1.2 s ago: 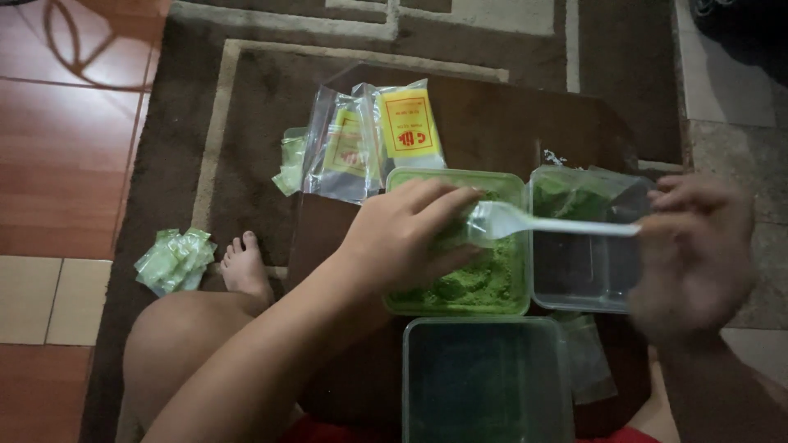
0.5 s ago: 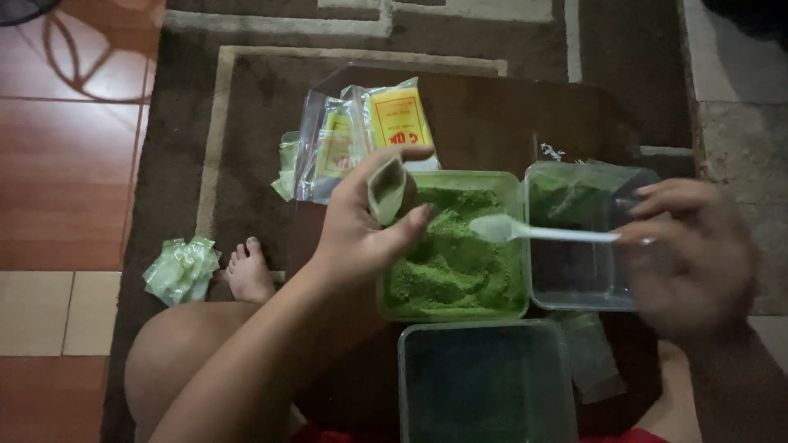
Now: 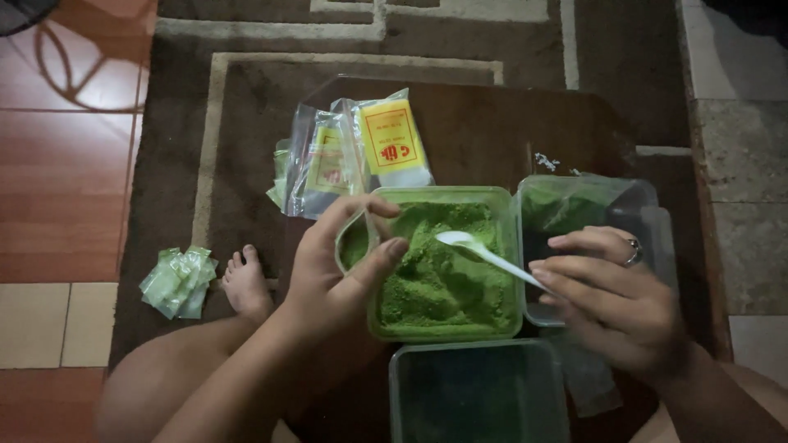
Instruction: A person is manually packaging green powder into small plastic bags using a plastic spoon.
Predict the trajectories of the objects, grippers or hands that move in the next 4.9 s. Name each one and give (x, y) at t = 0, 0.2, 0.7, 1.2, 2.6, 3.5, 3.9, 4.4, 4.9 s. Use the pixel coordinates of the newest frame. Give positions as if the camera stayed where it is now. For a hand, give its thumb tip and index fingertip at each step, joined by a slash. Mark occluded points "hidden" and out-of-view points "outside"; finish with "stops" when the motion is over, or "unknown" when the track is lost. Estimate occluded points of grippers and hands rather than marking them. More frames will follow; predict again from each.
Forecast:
white plastic spoon: (495, 260) (505, 258) (497, 241) (467, 269) (471, 278) (491, 276) (503, 234) (487, 247) (470, 278)
small clear zip bag with green powder: (356, 242) (346, 244) (350, 239) (344, 211) (353, 215) stops
left hand: (402, 250)/(397, 216) (385, 262)/(381, 208) (393, 257)/(382, 192) (386, 229)/(371, 167) (391, 232)/(380, 171) stops
right hand: (546, 302)/(537, 282) (542, 293)/(535, 282) (531, 286)/(514, 271) (511, 311)/(491, 300) (508, 318)/(488, 309) (537, 280)/(527, 266) (545, 255)/(525, 253) (520, 287)/(504, 282) (507, 324)/(487, 312)

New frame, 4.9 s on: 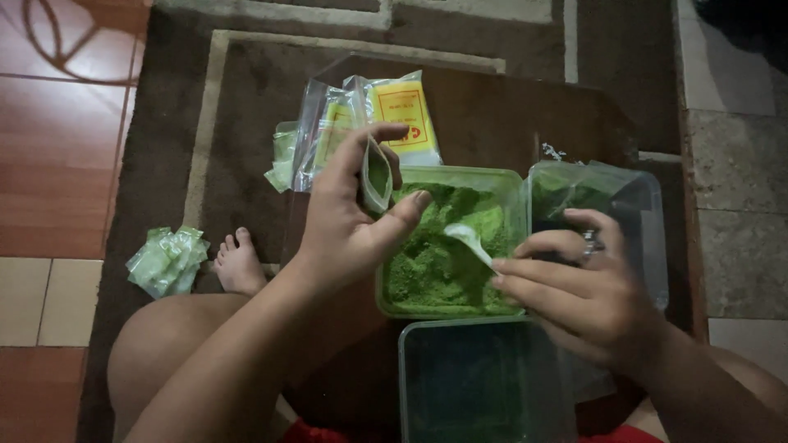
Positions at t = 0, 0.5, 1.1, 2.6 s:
white plastic spoon: (483, 253) (521, 218) (525, 210) (541, 218)
right hand: (517, 299)/(499, 286) (558, 230)/(549, 218) (561, 222)/(555, 206) (579, 225)/(571, 220)

